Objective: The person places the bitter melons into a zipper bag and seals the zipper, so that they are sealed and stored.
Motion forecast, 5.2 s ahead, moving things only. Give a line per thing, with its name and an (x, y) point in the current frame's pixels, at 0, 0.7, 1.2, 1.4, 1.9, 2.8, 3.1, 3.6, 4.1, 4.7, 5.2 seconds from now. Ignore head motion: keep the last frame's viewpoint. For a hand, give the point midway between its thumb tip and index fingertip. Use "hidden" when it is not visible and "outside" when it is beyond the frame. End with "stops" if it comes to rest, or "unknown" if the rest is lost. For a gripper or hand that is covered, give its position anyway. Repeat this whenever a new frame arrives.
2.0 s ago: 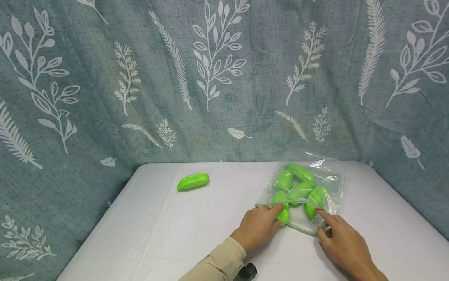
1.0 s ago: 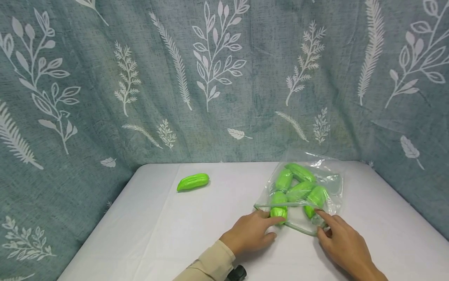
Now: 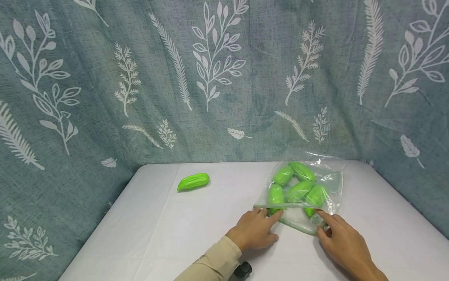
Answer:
left hand: (283, 220) (285, 225) (286, 225) (282, 225) (245, 200) (201, 175) (198, 175) (194, 174) (193, 175) (195, 175) (197, 179)

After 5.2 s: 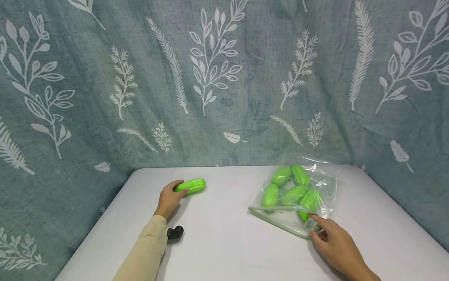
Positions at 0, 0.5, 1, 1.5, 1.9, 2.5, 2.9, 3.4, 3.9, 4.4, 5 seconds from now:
green bitter melon: (189, 187) (190, 186) (191, 186) (192, 185) (194, 184) (200, 185) (204, 187) (215, 197) (222, 203) (233, 212) (240, 213)
left hand: (192, 183) (192, 182) (193, 183) (194, 183) (197, 182) (204, 184) (208, 187) (218, 194) (226, 200) (236, 209) (243, 208)

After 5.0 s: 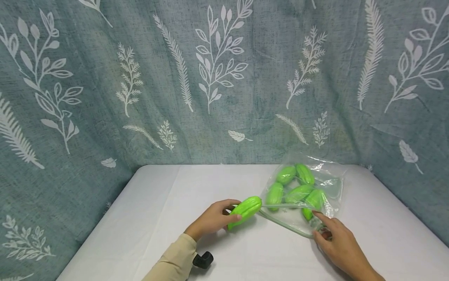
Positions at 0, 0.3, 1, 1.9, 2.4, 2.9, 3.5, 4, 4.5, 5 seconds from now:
green bitter melon: (244, 212) (248, 213) (258, 219) (269, 222) (273, 222) (277, 222) (280, 220) (282, 217) (284, 214) (285, 212)
left hand: (247, 207) (251, 205) (260, 213) (269, 219) (275, 218) (279, 219) (280, 218) stops

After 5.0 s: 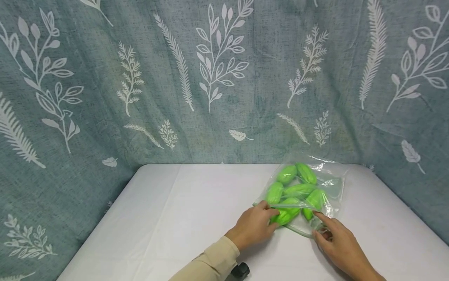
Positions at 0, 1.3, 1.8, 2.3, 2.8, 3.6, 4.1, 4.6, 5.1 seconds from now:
green bitter melon: (286, 212) (291, 209) (292, 207) (294, 204) stops
left hand: (282, 215) (293, 234) (297, 232) (300, 233) (298, 233) (296, 230) stops
right hand: (314, 219) (314, 219) (314, 219) (314, 219) (317, 220) (316, 227) (321, 227) (327, 224) (331, 230)

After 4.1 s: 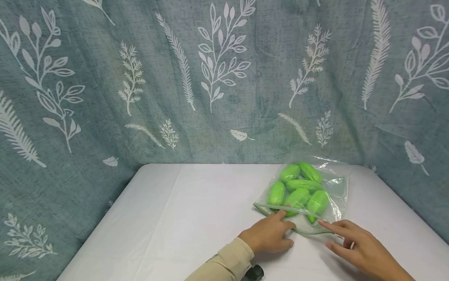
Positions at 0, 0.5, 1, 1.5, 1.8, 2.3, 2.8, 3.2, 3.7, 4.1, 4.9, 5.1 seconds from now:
left hand: (297, 231) (297, 232) (299, 230) (316, 229) (325, 229) (327, 228) (327, 230) (330, 232) (330, 232) (333, 231) (330, 228) (327, 226)
right hand: (323, 228) (329, 225) (333, 231) (339, 238) (340, 242) (337, 239) (339, 236) (339, 235) (338, 233) (338, 233) (340, 231) (341, 230)

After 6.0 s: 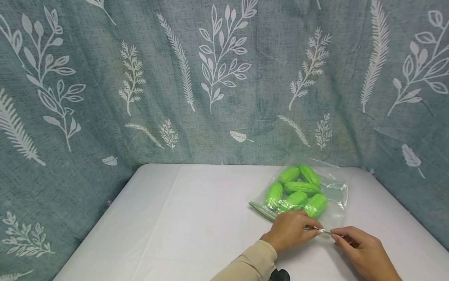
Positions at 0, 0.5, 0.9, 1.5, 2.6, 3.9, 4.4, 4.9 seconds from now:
left hand: (323, 227) (320, 225) (316, 223) (313, 222) (304, 218) (292, 213) (284, 209) (278, 208)

